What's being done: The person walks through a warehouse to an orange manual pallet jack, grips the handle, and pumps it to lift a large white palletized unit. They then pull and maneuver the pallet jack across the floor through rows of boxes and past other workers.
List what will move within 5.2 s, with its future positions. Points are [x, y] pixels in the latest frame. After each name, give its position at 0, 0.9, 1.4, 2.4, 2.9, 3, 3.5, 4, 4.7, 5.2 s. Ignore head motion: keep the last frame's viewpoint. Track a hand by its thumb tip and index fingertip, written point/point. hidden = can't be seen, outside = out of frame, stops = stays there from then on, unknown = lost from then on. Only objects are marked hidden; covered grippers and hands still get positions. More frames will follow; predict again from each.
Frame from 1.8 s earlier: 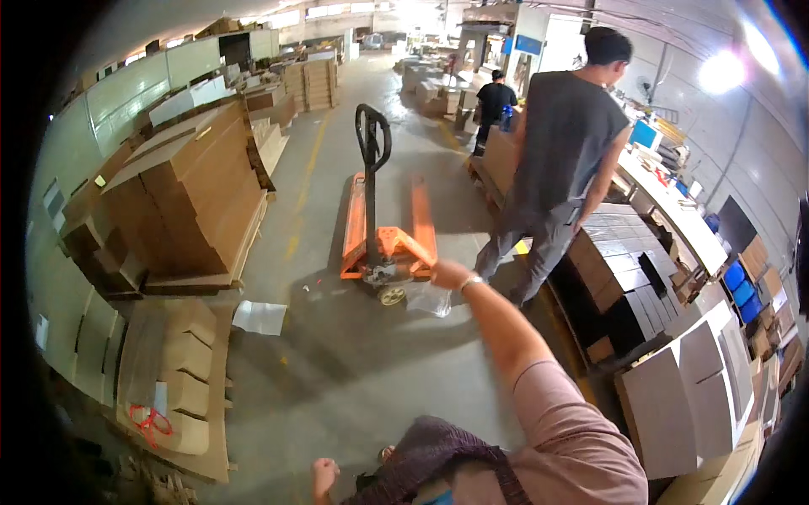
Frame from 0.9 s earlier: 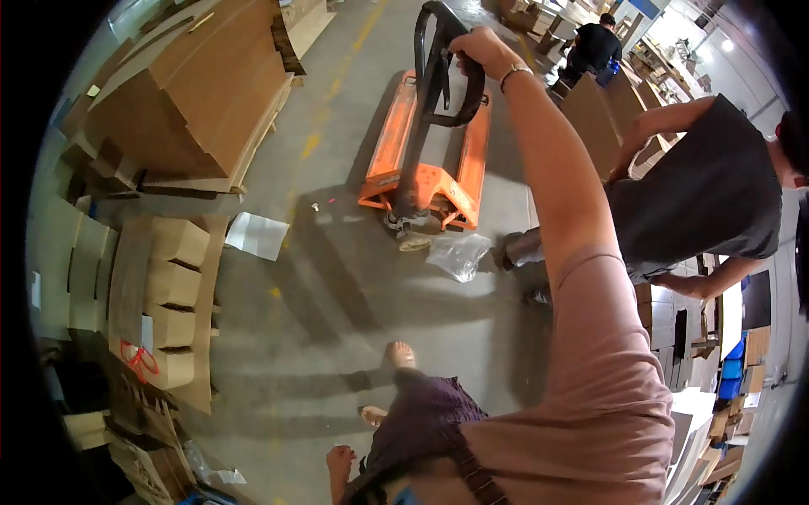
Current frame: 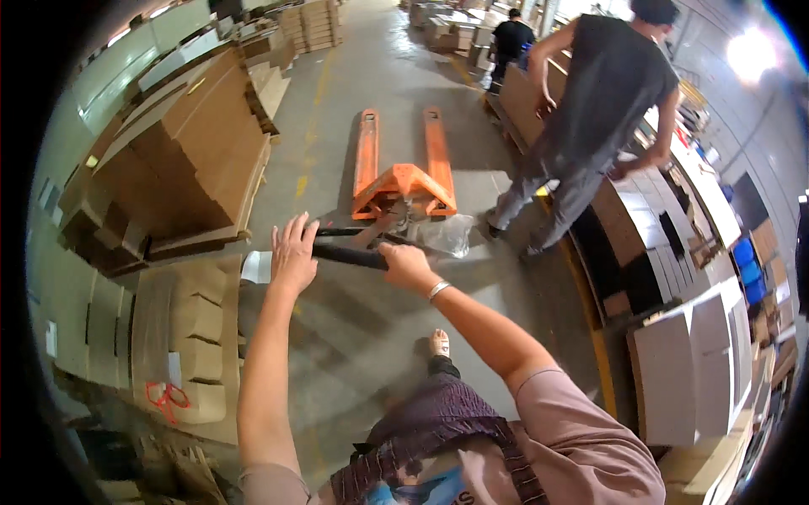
orange manual pallet jack: [403, 184] [421, 270] [421, 396] outside outside outside outside outside outside outside
left hand: [313, 257]/[313, 223] [364, 405]/[363, 397] [380, 492]/[380, 483] outside outside outside outside outside outside outside
right hand: [388, 268]/[386, 257] [435, 405]/[429, 399] [449, 489]/[445, 486] outside outside outside outside outside outside outside

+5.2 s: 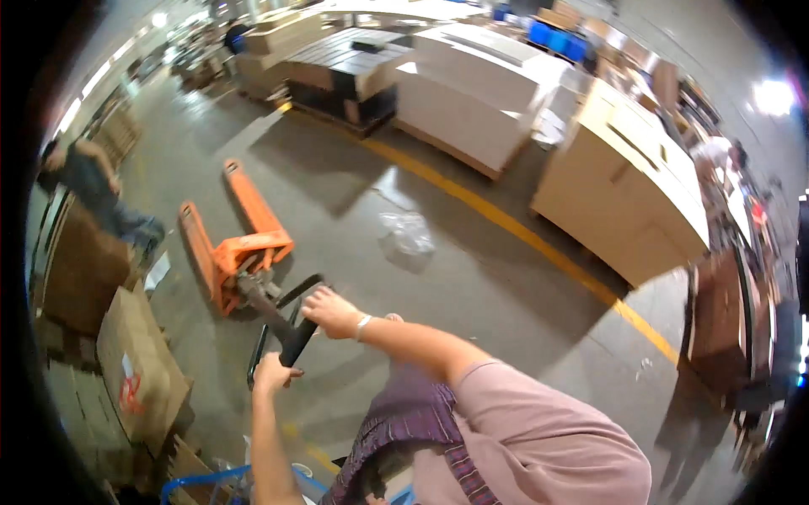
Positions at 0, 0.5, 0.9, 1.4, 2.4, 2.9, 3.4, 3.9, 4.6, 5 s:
orange manual pallet jack: [243, 256] [342, 308] [406, 341] [490, 378] [647, 371] hidden hidden hidden hidden hidden
left hand: [302, 374]/[289, 373] [342, 415]/[334, 417] [415, 378]/[413, 372] [501, 416]/[498, 415] [626, 449]/[621, 454] [673, 422]/[667, 416] [706, 436]/[703, 430] [730, 433]/[728, 428] [741, 454]/[741, 450] [741, 463]/[740, 460]
right hand: [326, 322]/[313, 315] [452, 386]/[446, 380] [604, 491]/[602, 490] [616, 477]/[614, 475] [680, 455]/[676, 455] [673, 495]/[669, 496] outside [710, 501]/[708, 501] unknown

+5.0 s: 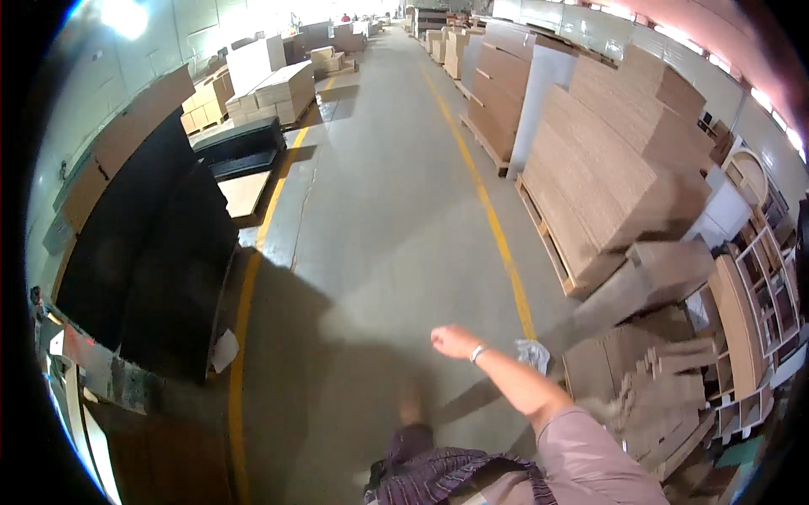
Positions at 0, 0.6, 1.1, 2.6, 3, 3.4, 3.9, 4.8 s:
left hand: outside [308, 427]/[302, 433] [331, 293]/[324, 301] [380, 110]/[377, 113] [369, 87]/[366, 89] [383, 73]/[381, 74] [386, 69]/[384, 70] [379, 51]/[377, 51]
right hand: [438, 343]/[437, 341] [527, 347]/[530, 347] [438, 155]/[440, 157] [417, 83]/[418, 85] [443, 98]/[444, 101] [443, 93]/[445, 95] [405, 61]/[406, 63] [424, 62]/[426, 64]

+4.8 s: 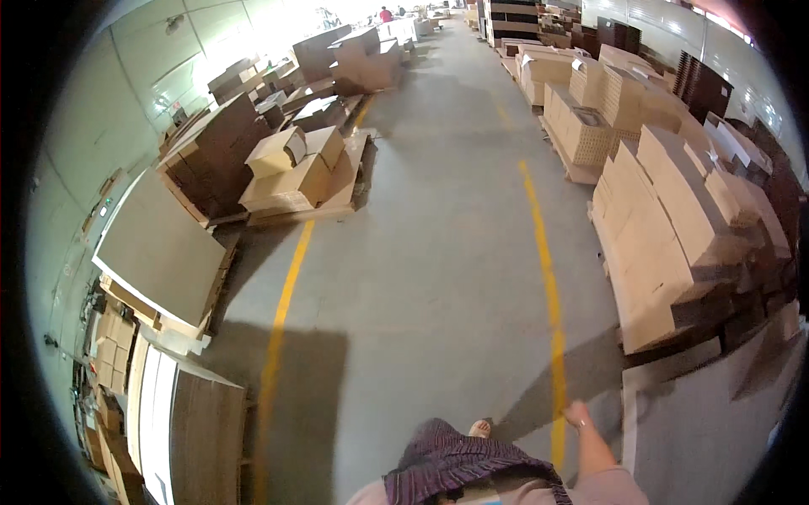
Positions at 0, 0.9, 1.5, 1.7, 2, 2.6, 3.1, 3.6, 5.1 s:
left hand: outside [393, 322]/[386, 328] [420, 171]/[415, 173] [427, 146]/[423, 148] [431, 113]/[428, 113] [446, 78]/[443, 78] [448, 77]/[445, 78] [450, 65]/[448, 65] [448, 43]/[447, 43]
right hand: [574, 413]/[579, 412] [560, 269]/[563, 273] [505, 130]/[507, 133] [498, 129]/[500, 132] [522, 133]/[523, 136] [510, 95]/[511, 97] [501, 84]/[503, 87] [519, 88]/[521, 89] [491, 50]/[493, 51]

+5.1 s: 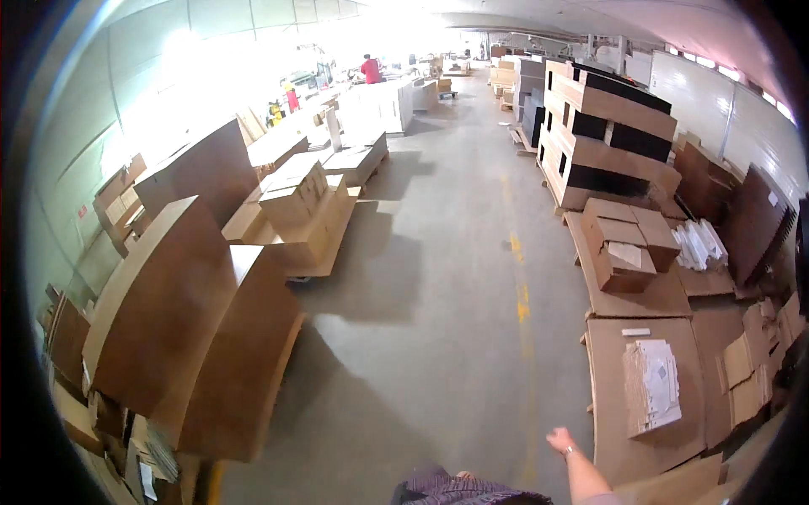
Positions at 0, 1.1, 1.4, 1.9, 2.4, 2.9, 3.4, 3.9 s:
left hand: outside [387, 248]/[383, 249] [408, 214]/[405, 215] [420, 171]/[417, 172] [431, 145]/[429, 145] [440, 133]/[438, 133] [442, 120]/[441, 120] [449, 111]/[448, 111]
right hand: [548, 441]/[552, 439] [549, 300]/[551, 303] [504, 193]/[506, 196] [495, 187]/[497, 190] [519, 178]/[522, 181] [471, 122]/[471, 124] [502, 139]/[505, 140] [492, 114]/[493, 116]

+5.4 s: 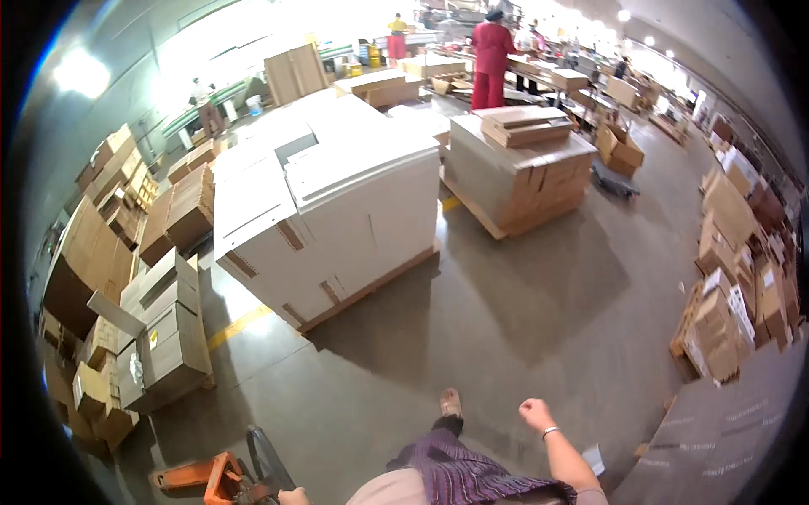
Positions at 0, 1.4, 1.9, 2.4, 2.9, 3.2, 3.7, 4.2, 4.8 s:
orange manual pallet jack: [224, 477] [426, 417] [524, 380] [580, 299] [624, 300] [645, 254] [642, 212] hidden hidden
left hand: [309, 488]/[304, 488] [532, 311]/[524, 325] [591, 278]/[586, 290] [618, 252]/[616, 261] [650, 250]/[643, 258] [665, 254]/[658, 260] [660, 248]/[655, 249] [659, 234]/[653, 233] [662, 241]/[655, 241]
right hand: [522, 410]/[522, 410] [493, 271]/[479, 275] [556, 255]/[555, 253] [589, 233]/[589, 230] [625, 229]/[625, 225] [645, 232]/[645, 227] [655, 225]/[654, 220] [646, 232]/[643, 224] [651, 229]/[649, 226]

